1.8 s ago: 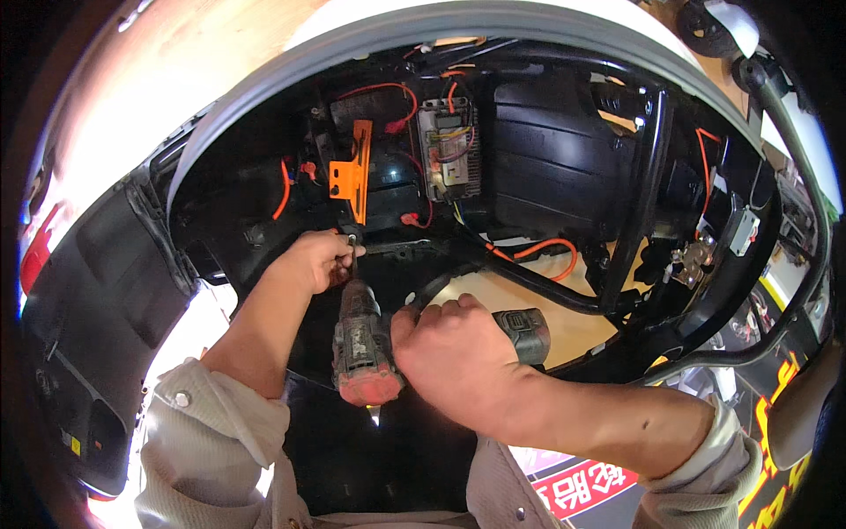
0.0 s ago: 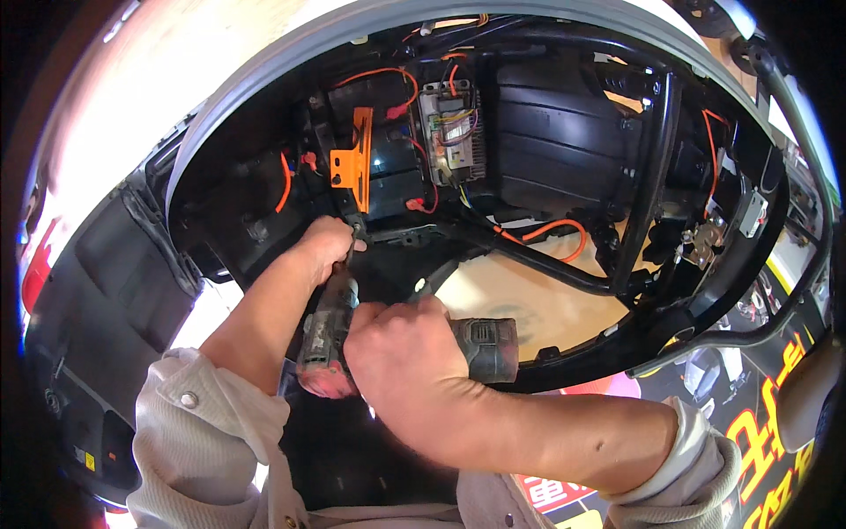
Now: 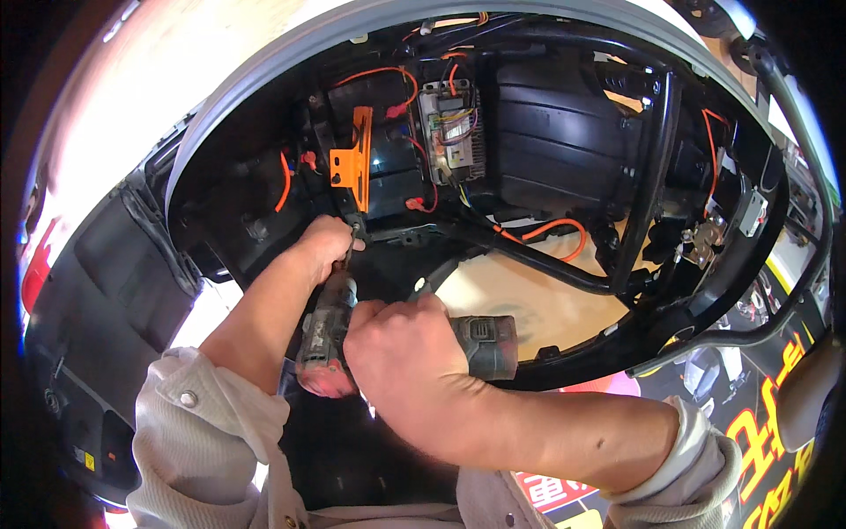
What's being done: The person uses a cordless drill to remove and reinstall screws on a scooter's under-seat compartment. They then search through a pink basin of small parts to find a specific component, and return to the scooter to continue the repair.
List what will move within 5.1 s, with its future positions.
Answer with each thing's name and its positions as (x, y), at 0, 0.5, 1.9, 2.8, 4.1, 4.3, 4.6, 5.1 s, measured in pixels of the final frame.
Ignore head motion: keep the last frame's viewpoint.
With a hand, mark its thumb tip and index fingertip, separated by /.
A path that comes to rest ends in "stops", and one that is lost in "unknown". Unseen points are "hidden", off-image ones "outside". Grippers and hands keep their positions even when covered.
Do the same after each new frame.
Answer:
cordless drill with long screwdriver bit: (340, 336) (337, 337) (334, 263) (274, 215) (604, 476) (565, 493) (520, 490) (376, 319)
left hand: (360, 237)/(358, 240) (350, 230)/(361, 237) (326, 134)/(343, 139) (290, 127)/(328, 103) (366, 156)/(322, 151) (351, 146)/(315, 147) (339, 134)/(313, 136) (278, 62)/(252, 57)
right hand: (388, 347)/(390, 324) (385, 351)/(387, 333) (406, 290)/(405, 274) (345, 227)/(354, 215) (537, 490)/(561, 444) (512, 503)/(523, 470) (490, 498)/(494, 479) (370, 335)/(375, 335)

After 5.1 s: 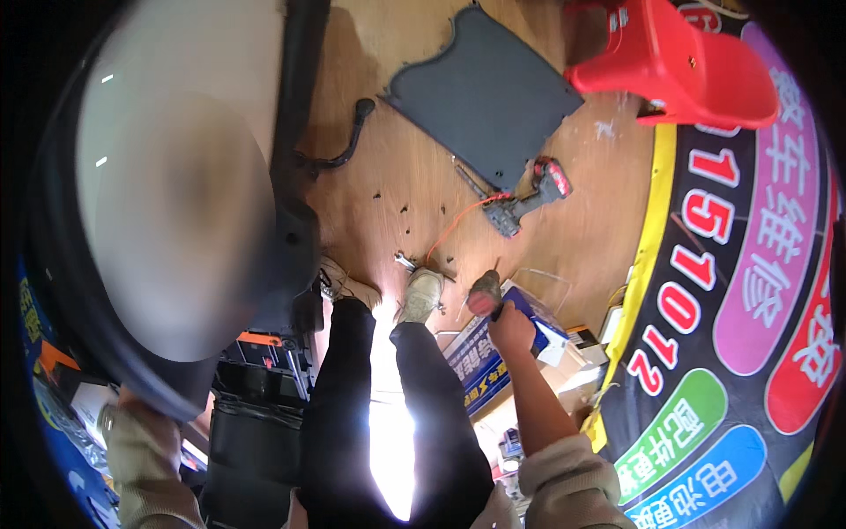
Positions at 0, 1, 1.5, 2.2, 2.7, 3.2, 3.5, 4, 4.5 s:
black and red impact wrench: (518, 206) (513, 208) (535, 284) outside hidden (95, 354) (105, 337) (111, 323) (119, 323)
left hand: (156, 277)/(155, 289) (385, 209)/(373, 199) (417, 245)/(412, 247) (235, 434)/(248, 426) (110, 355)/(104, 343) (206, 276)/(205, 261) (204, 270)/(203, 266) (212, 271)/(207, 261) (232, 260)/(238, 257)
right hand: (498, 318)/(507, 312) (528, 214)/(522, 200) (550, 312)/(554, 291) (528, 517)/(506, 480) unknown

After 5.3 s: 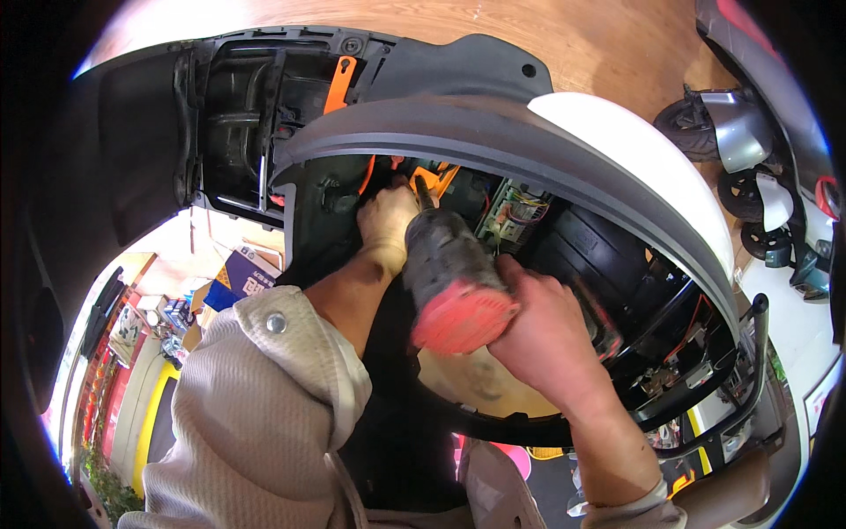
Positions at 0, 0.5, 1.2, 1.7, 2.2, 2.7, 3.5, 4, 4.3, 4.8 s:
black and red impact wrench: (459, 280) (458, 299) (442, 275) (435, 272) (438, 270) (432, 286) (417, 291) (400, 295) (406, 295) (418, 288)
left hand: (435, 194)/(402, 192) (434, 197)/(407, 187) (440, 190)/(407, 187) (434, 192)/(407, 189) (428, 190)/(419, 180) (422, 203)/(413, 188) (411, 237)/(423, 242) (396, 212)/(427, 237) (404, 214)/(426, 231) (398, 200)/(434, 216)
right hand: (489, 310)/(495, 278) (471, 326)/(489, 296) (454, 309)/(479, 279) (460, 297)/(481, 270) (466, 294)/(484, 268) (483, 314)/(483, 281) (447, 326)/(464, 302) (432, 319)/(454, 296) (451, 317)/(458, 295) (446, 318)/(467, 292)

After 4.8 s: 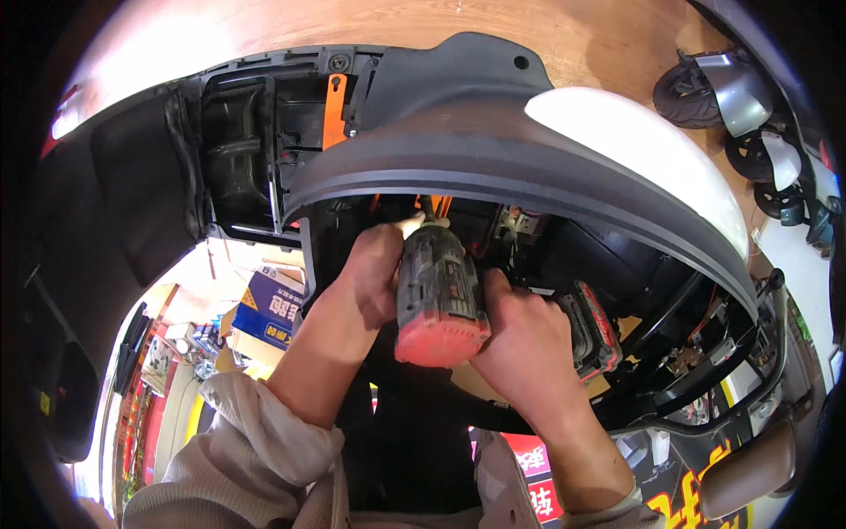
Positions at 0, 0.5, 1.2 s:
black and red impact wrench: (443, 296) (424, 296) (445, 287)
left hand: (412, 213)/(450, 223) (411, 231)/(447, 224) (420, 225)/(453, 221)
right hand: (473, 323)/(491, 296) (454, 323)/(480, 292) (465, 311)/(490, 291)

